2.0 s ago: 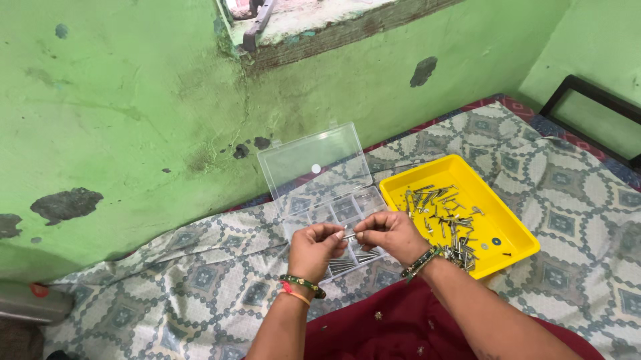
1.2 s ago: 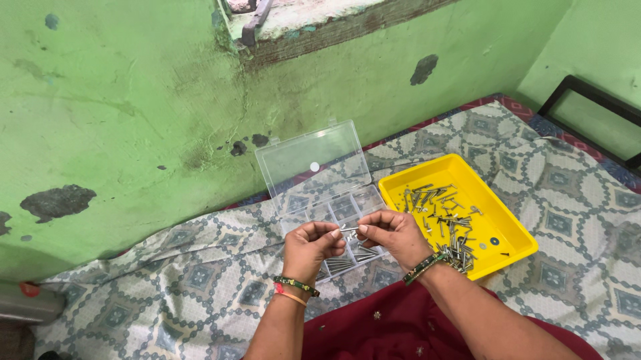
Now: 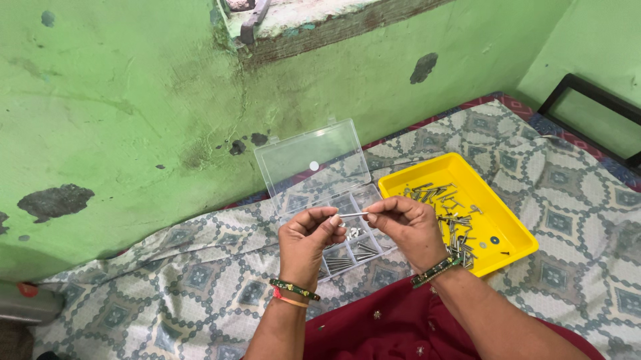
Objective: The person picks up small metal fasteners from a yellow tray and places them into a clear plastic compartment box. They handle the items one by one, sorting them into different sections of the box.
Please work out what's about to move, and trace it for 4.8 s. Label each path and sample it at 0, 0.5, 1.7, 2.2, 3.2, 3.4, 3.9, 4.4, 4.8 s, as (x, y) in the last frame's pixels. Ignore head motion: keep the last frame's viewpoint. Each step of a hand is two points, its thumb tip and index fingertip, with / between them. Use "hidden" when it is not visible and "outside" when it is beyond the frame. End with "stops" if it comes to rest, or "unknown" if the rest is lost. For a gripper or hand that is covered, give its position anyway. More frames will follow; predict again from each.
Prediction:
long silver screw: (352, 214) (351, 220) (344, 226) (344, 236) (308, 245) (314, 249) hidden hidden hidden
left hand: (335, 218)/(335, 212) (334, 218)/(336, 215) (346, 227)/(342, 228) (333, 232)/(334, 229) (298, 245)/(299, 244) (305, 247)/(305, 247) (306, 249)/(306, 246) (320, 228)/(319, 227) (370, 225)/(377, 230)
right hand: (374, 219)/(371, 210) (366, 225)/(358, 218) (353, 241)/(343, 236) (355, 242)/(349, 233) (459, 175)/(457, 169) (470, 184)/(467, 179) (448, 224)/(440, 215) (436, 236)/(436, 235) (402, 226)/(397, 224)

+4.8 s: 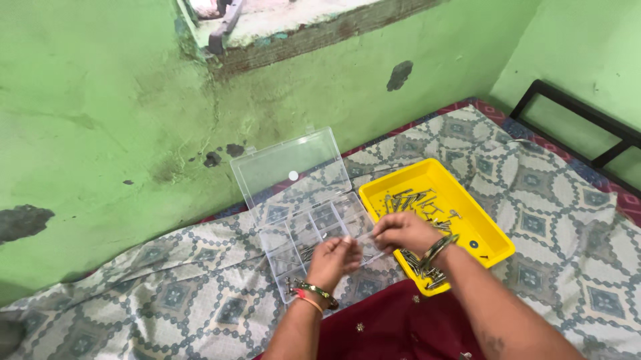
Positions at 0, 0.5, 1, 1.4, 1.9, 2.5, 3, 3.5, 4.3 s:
round-headed silver screw: (365, 236) (347, 247) (345, 252) (344, 253) (344, 250) (343, 251) (343, 251) (346, 254) (342, 239)
left hand: (348, 237)/(356, 242) (340, 252)/(347, 256) (335, 253)/(340, 251) (335, 253)/(340, 248) (334, 252)/(339, 247) (334, 253)/(339, 247) (333, 253)/(338, 248) (335, 255)/(338, 252) (289, 230)/(308, 242)
right hand: (381, 237)/(376, 235) (353, 252)/(349, 242) (351, 258)/(347, 232) (353, 261)/(350, 228) (352, 257)/(351, 226) (352, 257)/(351, 228) (352, 257)/(351, 228) (348, 259)/(346, 246) (344, 239)/(341, 229)

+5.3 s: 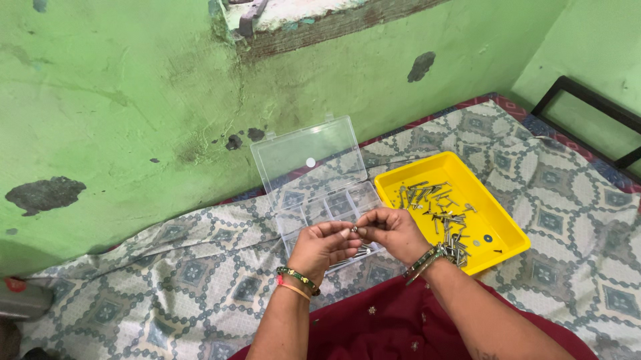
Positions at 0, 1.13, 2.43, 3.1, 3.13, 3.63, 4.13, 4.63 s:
round-headed silver screw: (355, 230) (362, 244) hidden hidden hidden hidden hidden hidden
left hand: (344, 229)/(351, 227) (335, 214)/(340, 215) (328, 214)/(333, 216) stops
right hand: (361, 231)/(356, 226) (380, 254)/(368, 250) (369, 245)/(366, 245) (367, 240)/(365, 240) (365, 240)/(364, 240) (371, 250)/(371, 250) (372, 248)/(371, 249) (364, 220)/(360, 207)

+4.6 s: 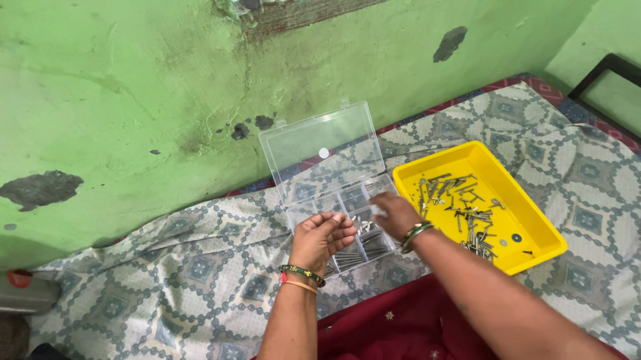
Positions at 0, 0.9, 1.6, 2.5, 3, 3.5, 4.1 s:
thin metal screw: hidden hidden hidden (371, 231) (343, 252) (345, 255) (346, 262)
left hand: (337, 217)/(343, 218) (341, 220)/(345, 221) (343, 221)/(348, 223) (357, 236)/(358, 233) (327, 258)/(329, 257) (327, 256)/(331, 251) (339, 267)/(339, 257)
right hand: (376, 218)/(371, 203) (480, 261)/(491, 232) (442, 235)/(431, 224) (373, 238)/(364, 231) (363, 253)/(356, 246) (362, 258)/(355, 251) (357, 267)/(350, 262)

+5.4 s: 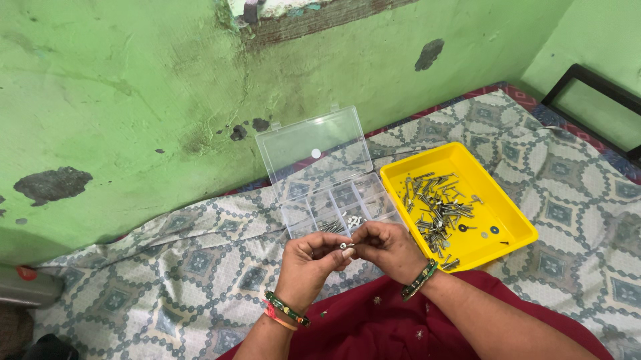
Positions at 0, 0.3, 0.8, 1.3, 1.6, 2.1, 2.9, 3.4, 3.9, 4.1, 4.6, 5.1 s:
thin metal screw: (347, 246) (346, 241) (343, 241) (341, 245) (339, 247) (338, 234) hidden hidden hidden hidden hidden hidden
short metal screw: hidden hidden hidden hidden hidden hidden hidden hidden hidden (416, 210) (350, 242) (349, 246)
left hand: (345, 251)/(348, 241) (338, 242)/(341, 237) (332, 244)/(333, 242) (332, 242)/(333, 249) (332, 237)/(331, 256) (323, 231)/(325, 239) (321, 229)/(322, 232) (326, 231)/(327, 235) (324, 230)/(326, 234) (325, 233)/(328, 237) (343, 247)/(343, 244) (345, 251)/(344, 246)
right hand: (354, 250)/(353, 244) (355, 246)/(354, 240) (355, 244)/(357, 237) (351, 252)/(349, 242) (349, 256)/(346, 245) (353, 240)/(352, 234) (364, 230)/(357, 223) (440, 228)/(430, 224) (438, 229)/(436, 228) (418, 213)/(417, 212) (360, 242)/(352, 236) (357, 249)/(349, 242)

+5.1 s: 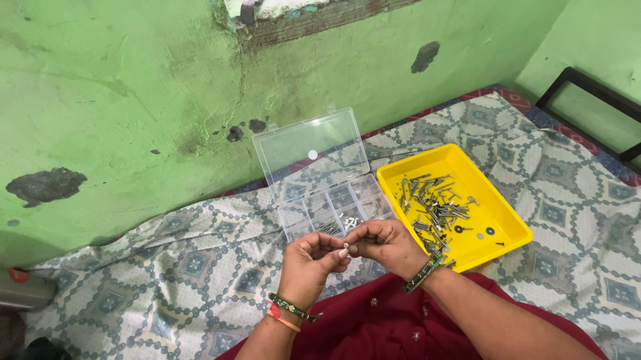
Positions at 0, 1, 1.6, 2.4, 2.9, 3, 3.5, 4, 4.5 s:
left hand: (342, 251)/(342, 246) (345, 250)/(343, 242) (340, 247)/(345, 242) (337, 240)/(343, 239) (342, 242)/(346, 240) (342, 241)/(346, 240) (332, 237)/(337, 236) (339, 246)/(341, 239) (342, 251)/(341, 241)
right hand: (354, 249)/(346, 241) (354, 250)/(348, 240) (353, 252)/(348, 243) (407, 216)/(404, 209) (433, 242)/(434, 235) (427, 243)/(429, 235) (428, 218)/(430, 218) (353, 245)/(346, 239) (349, 251)/(348, 234)

